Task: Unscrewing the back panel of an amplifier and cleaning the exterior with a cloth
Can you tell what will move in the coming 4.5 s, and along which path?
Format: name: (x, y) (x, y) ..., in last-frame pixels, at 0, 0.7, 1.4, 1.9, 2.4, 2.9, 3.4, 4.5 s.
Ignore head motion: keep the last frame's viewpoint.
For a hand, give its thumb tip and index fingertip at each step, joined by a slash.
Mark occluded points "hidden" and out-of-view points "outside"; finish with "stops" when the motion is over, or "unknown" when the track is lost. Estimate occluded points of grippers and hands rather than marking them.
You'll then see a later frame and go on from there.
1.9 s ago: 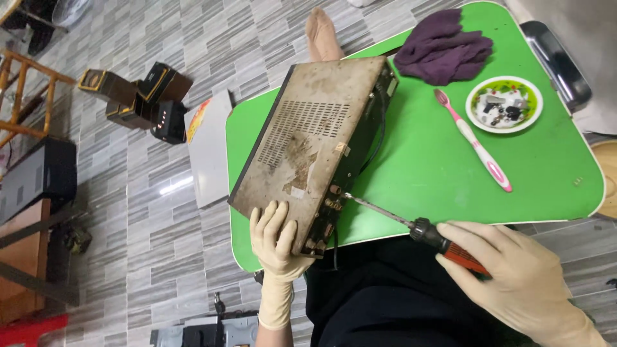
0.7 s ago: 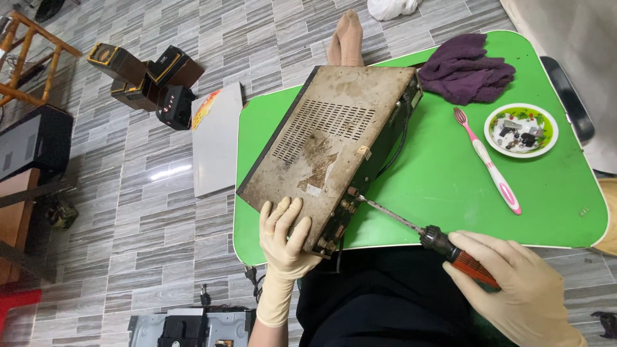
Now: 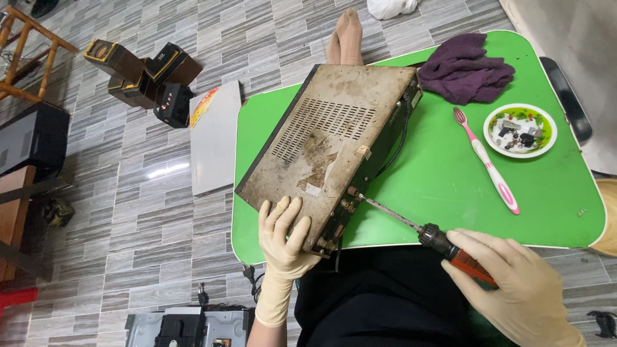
dirty metal amplifier: (325, 155) (324, 156) (322, 156) (322, 153) (309, 145) (286, 137) (258, 145) (233, 133)
orange and black screwdriver: (437, 238) (436, 238) (432, 240) (430, 222) (399, 166) (295, 113) (143, 114) (131, 60)
left hand: (332, 251)/(310, 216) (331, 252)/(309, 217) (329, 256)/(308, 217) (321, 238)/(300, 213) (316, 232)/(279, 205) (296, 207)/(235, 189) (282, 210)/(213, 197) (270, 196)/(198, 189)
right hand: (454, 267)/(453, 233) (453, 267)/(452, 233) (465, 272)/(449, 241) (474, 272)/(473, 252) (465, 185)/(440, 151) (359, 112)/(294, 67) (68, 84)/(12, 59) outside/(59, 13)

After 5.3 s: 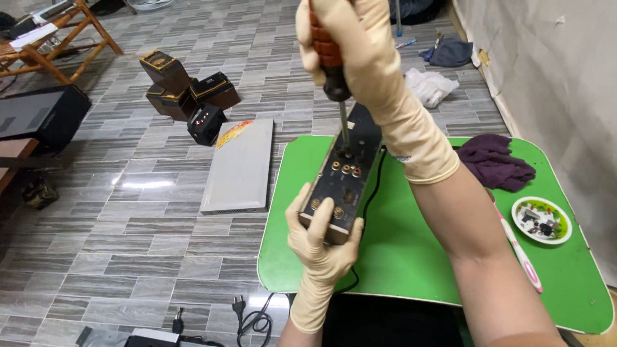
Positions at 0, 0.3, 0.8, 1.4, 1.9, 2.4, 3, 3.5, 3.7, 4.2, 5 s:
orange and black screwdriver: (335, 80) (358, 81) (365, 81) (363, 87) (363, 87) (373, 87) (368, 81) (372, 96) (372, 94) (367, 89) (379, 90)
left hand: (356, 220)/(330, 200) (359, 221)/(334, 201) (361, 222)/(337, 203) (360, 221)/(335, 204) (360, 219)/(333, 203) (358, 221)/(334, 202) (357, 218)/(332, 202) (358, 214)/(329, 200) (363, 214)/(335, 200) (361, 218)/(335, 199) (360, 223)/(286, 200)
right hand: outside/(304, 35) outside/(337, 19) outside/(339, 34) (371, 10)/(337, 38) (370, 5)/(344, 33) (345, 16)/(336, 48) (353, 6)/(336, 39) (335, 17)/(320, 48) (335, 11)/(321, 44) (349, 15)/(341, 50) (390, 10)/(376, 37)

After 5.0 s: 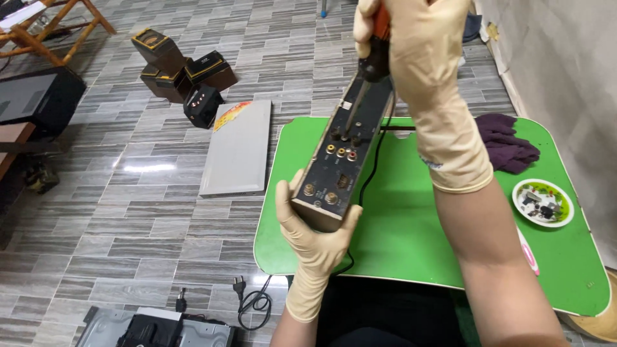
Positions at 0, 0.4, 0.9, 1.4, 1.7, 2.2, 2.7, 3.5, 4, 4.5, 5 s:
dirty metal amplifier: (347, 140) (367, 147) (380, 155) (375, 174) (371, 179) (353, 191) (343, 184) (367, 195) (367, 205) (364, 196) (377, 185)
orange and black screwdriver: (374, 64) (400, 70) (485, 223) (486, 210) stops
left hand: (357, 207)/(280, 184) (367, 216)/(315, 187) (356, 224)/(319, 196) (350, 249)/(327, 213) (334, 252)/(319, 219) (312, 256)/(301, 224) (287, 229)/(284, 223) (282, 193)/(283, 177) (286, 167)/(300, 170) (314, 162)/(331, 164) (327, 151)/(338, 168)
right hand: outside/(370, 7) outside/(383, 20) (445, 181)/(458, 180) (458, 160)/(460, 150) (477, 113)/(447, 143) (432, 150)/(421, 161) (440, 223)/(429, 198) (402, 299)/(438, 247) (385, 310)/(404, 279) (383, 294)/(398, 260) (384, 283)/(434, 262)

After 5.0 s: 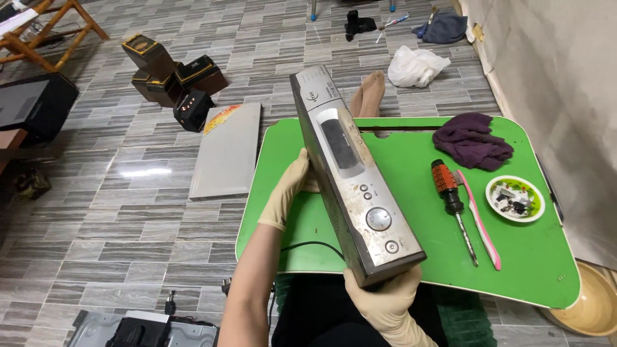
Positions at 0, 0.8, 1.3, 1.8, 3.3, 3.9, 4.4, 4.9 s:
dirty metal amplifier: (349, 178) (363, 165) (367, 174) (404, 159) (312, 157) (317, 162) (320, 158) (328, 161)
black power cord: (310, 243) (341, 239) (346, 287) (339, 236) stops
left hand: (302, 146)/(317, 163) (327, 241)/(321, 228) (344, 302)/(343, 294) (321, 209)/(336, 208) (259, 210)/(271, 193) (267, 218)/(265, 207) (286, 215)/(282, 201) (301, 217)/(298, 209)
right hand: (352, 274)/(398, 252) (359, 254)/(415, 223) (359, 262)/(419, 231) (398, 224)/(461, 203) (400, 157)/(385, 156) (403, 153)/(388, 155) (402, 149)/(393, 151) (401, 157)/(391, 155)

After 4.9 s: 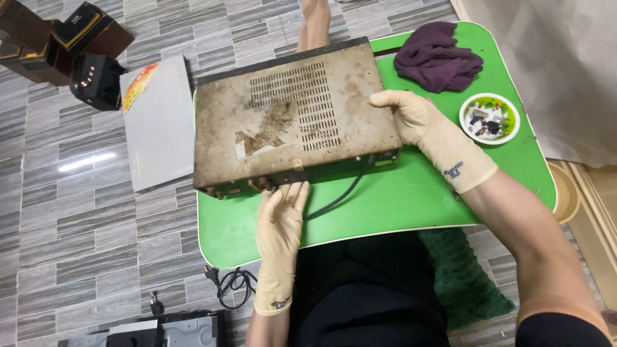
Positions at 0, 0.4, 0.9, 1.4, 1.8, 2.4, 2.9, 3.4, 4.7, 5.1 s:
orange and black screwdriver: (416, 101) (416, 101) (416, 101) (416, 101) (416, 101) (584, 161) (547, 242) (511, 249) hidden (550, 239)
black power cord: (328, 208) (328, 208) (328, 208) (328, 208) (328, 208) (337, 207) (313, 220) (311, 216) (370, 181) (375, 184)
left hand: (280, 194)/(274, 186) (283, 195)/(277, 188) (276, 193)/(276, 194) (268, 194)/(280, 197) (273, 208)/(285, 205) (350, 210)/(347, 200) (360, 193)/(364, 191) (362, 196)/(359, 186) (349, 209)/(356, 186) (368, 206)/(367, 194)
right hand: (375, 99)/(362, 98) (371, 106)/(366, 103) (373, 115)/(376, 116) (484, 158)/(482, 152) (439, 184)/(449, 153) (577, 217)/(610, 179) (520, 259)/(518, 246) (477, 259)/(496, 252) unknown

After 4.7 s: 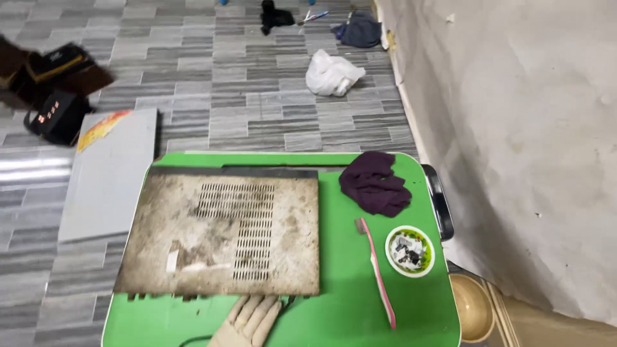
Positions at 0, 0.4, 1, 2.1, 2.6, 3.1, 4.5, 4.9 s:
purple cloth: (374, 183) (374, 183) (350, 162) (353, 329) (292, 285) (251, 207) (300, 306) (305, 316)
black power cord: (286, 305) (280, 328) outside outside outside outside outside outside
left hand: (271, 324)/(278, 301) (283, 334)/(283, 319) outside/(277, 337) outside (297, 346)/outside outside stops

